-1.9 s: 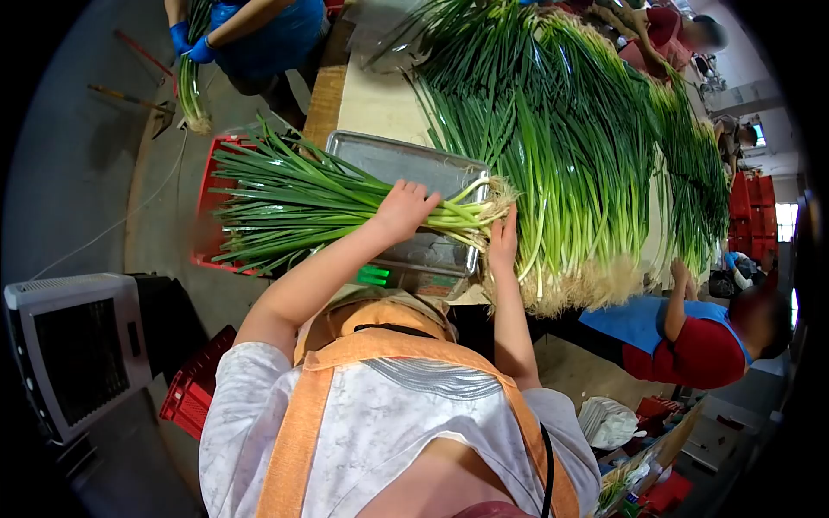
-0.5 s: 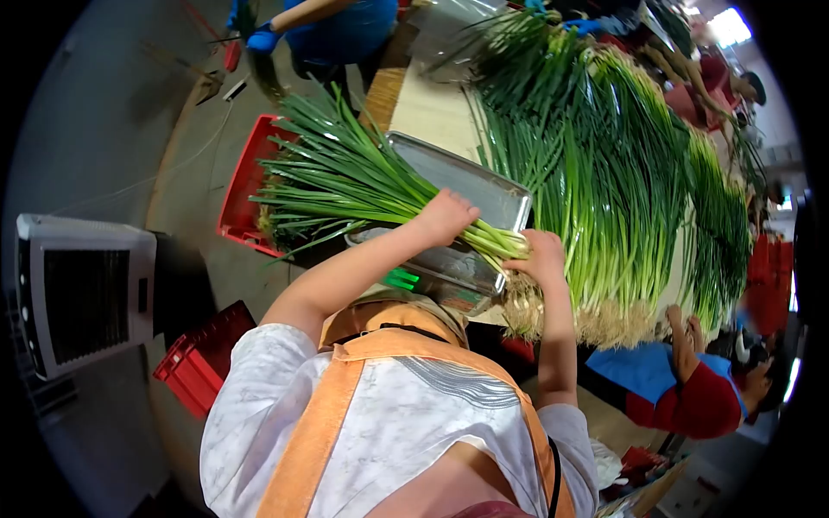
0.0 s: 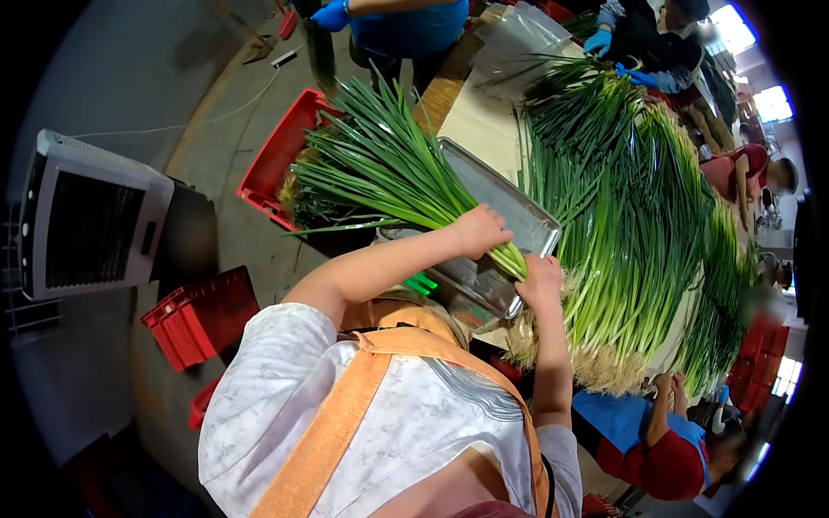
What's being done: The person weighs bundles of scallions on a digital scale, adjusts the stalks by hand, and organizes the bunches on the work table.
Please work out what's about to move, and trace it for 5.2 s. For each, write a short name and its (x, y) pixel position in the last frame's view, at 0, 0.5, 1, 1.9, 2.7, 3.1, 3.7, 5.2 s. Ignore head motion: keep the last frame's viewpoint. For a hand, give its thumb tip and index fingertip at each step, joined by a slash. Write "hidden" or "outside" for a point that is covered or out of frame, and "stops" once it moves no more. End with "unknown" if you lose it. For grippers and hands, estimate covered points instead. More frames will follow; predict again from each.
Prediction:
bunch of scallions: (421, 192) (472, 179) (523, 93) (516, 113) (522, 120) (567, 96) stops
left hand: (481, 246)/(506, 236) (497, 218)/(526, 212) (508, 113)/(522, 107) (500, 146)/(510, 141) (508, 148)/(523, 135) (472, 152)/(481, 131) (375, 186)/(374, 172) (348, 234)/(347, 221)
right hand: (520, 280)/(525, 258) (540, 260)/(554, 230) (546, 326)/(559, 318) (514, 325)/(521, 319) (513, 335)/(518, 330) (580, 349)/(589, 344) (611, 313)/(620, 308) (547, 253)/(557, 242)

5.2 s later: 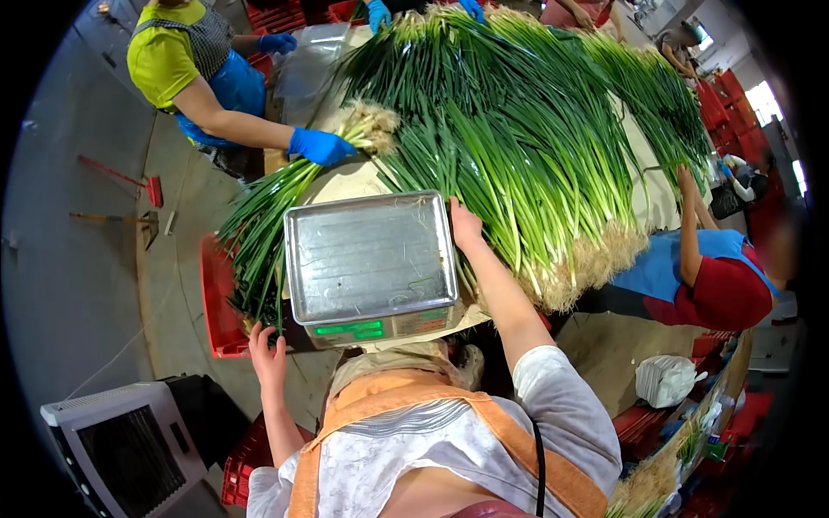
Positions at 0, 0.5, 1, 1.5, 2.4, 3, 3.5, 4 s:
single scallion: (453, 194) (496, 174) (480, 191) (506, 213) hidden hidden hidden hidden
right hand: (452, 217)/(453, 201) (487, 195)/(499, 178) (456, 237)/(471, 225) (499, 241)/(503, 229) (472, 280)/(482, 247) (511, 244)/(522, 215) (478, 274)/(483, 241) (508, 257)/(521, 223)

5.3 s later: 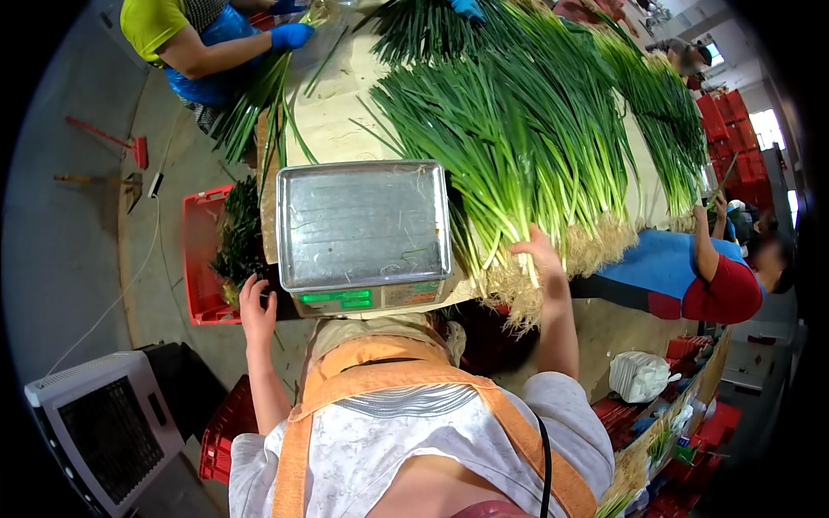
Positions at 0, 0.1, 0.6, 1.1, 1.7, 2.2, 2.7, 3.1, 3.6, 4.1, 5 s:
bunch of scallions: (505, 188) (520, 175) (532, 198) (394, 192) (299, 239) (302, 241) (298, 245) (293, 251) (295, 250) (296, 249) (286, 250)
left hand: (271, 294)/(264, 282) (270, 294)/(263, 282) (285, 281)/(279, 268) (385, 276)/(382, 243) (291, 292)/(281, 282) (279, 266)/(259, 245) (272, 265)/(264, 250) (265, 265)/(261, 257) (269, 270)/(263, 259) (309, 238)/(304, 229) (247, 277)/(243, 261)
right hand: (513, 250)/(524, 222) (532, 248)/(539, 218) (528, 272)/(528, 260) (470, 304)/(444, 263) (429, 265)/(407, 228) (426, 259)/(408, 228) (427, 254)/(412, 220) (424, 259)/(412, 220) unknown

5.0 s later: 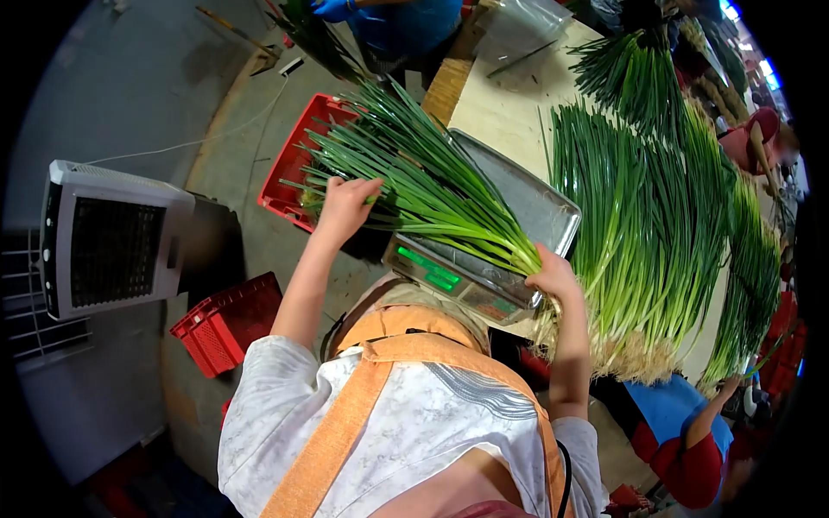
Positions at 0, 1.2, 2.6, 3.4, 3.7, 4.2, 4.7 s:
bunch of scallions: (447, 205) (454, 208) (465, 206) (463, 207) (478, 216) stops
torn scallion leaf: (373, 198) (399, 190) (488, 191) (492, 151) (606, 296) hidden hidden
left hand: (371, 200)/(378, 184) (400, 190)/(400, 184) (489, 194)/(489, 185) (510, 155)/(507, 147) (589, 264)/(603, 240) (533, 354)/(547, 350) (381, 282)/(375, 280)
right hand: (531, 282)/(536, 245) (530, 282)/(537, 248) (530, 283)/(536, 248) (529, 283)/(536, 249) (575, 276)/(601, 246) (627, 385)/(636, 381) (524, 272)/(528, 265)

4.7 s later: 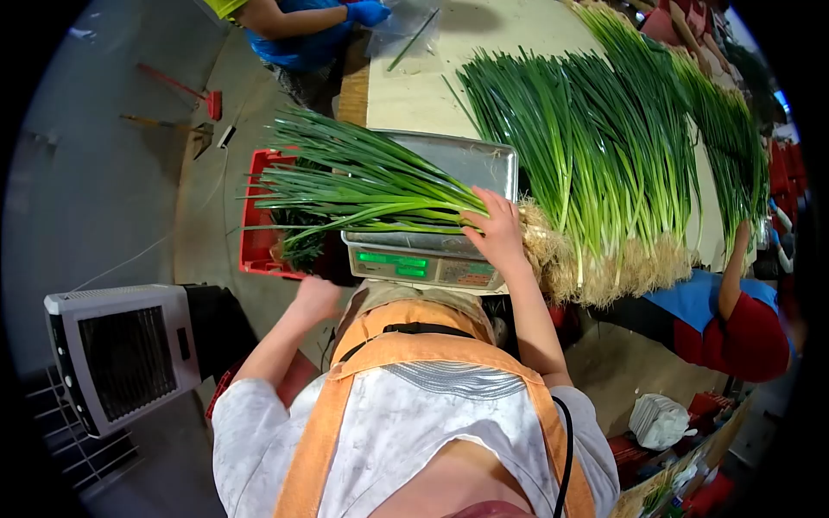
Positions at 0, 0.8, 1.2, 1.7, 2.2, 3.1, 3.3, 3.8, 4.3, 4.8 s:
single scallion: hidden hidden hidden hidden hidden (560, 176) (558, 163) (527, 113) (421, 186) hidden
left hand: (349, 290)/(345, 292) (357, 258)/(360, 244) (427, 222)/(431, 209) (429, 217)/(429, 207) (419, 219)/(427, 200) (312, 247)/(311, 239) (309, 247)/(308, 239) (310, 257)/(310, 250) (294, 262)/(293, 256) (304, 249)/(303, 243)
right hand: (472, 226)/(472, 218) (558, 275)/(565, 263) (499, 231)/(502, 224) (556, 221)/(548, 227) (585, 291)/(598, 283) (570, 218)/(578, 216) (568, 216)/(576, 212) (555, 183)/(555, 178) (568, 218)/(576, 200) (584, 231)/(594, 221)

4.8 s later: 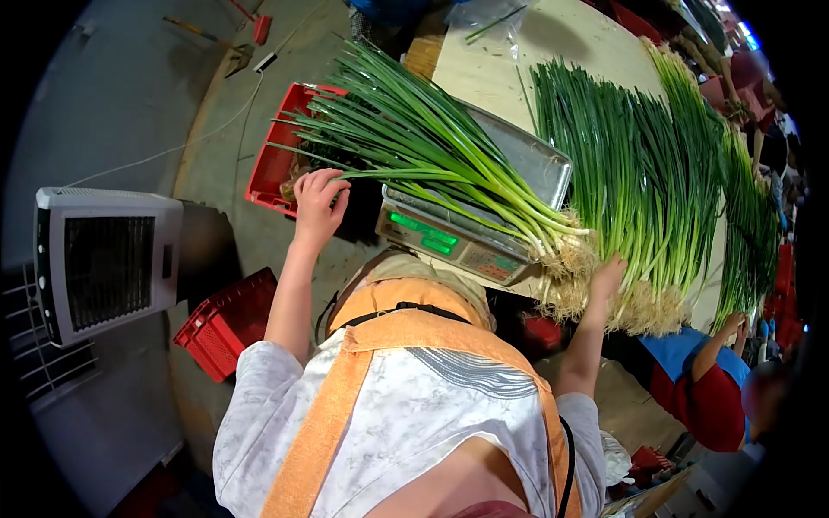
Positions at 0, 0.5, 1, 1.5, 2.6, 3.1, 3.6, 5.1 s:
bunch of scallions: (447, 168) (447, 168) (447, 168) (451, 172) (492, 82) (485, 82) (544, 67) (544, 67)
single scallion: (618, 214) (626, 182) (500, 161) hidden hidden hidden hidden hidden
bunch of scallions: hidden hidden hidden hidden (599, 195) (599, 195) (599, 195) (593, 229)
left hand: (344, 192)/(345, 186) (348, 198)/(349, 191) (392, 176)/(394, 159) (479, 218)/(528, 175) (499, 92)/(524, 81) (477, 107)/(503, 84) (498, 129)/(502, 123) (601, 293)/(572, 282)
right hand: (607, 259)/(618, 253) (623, 228)/(627, 217) (574, 225)/(584, 207) (587, 230)/(596, 214) (609, 268)/(612, 264) (579, 249)/(609, 241) (568, 254)/(602, 240) (606, 282)/(605, 274)

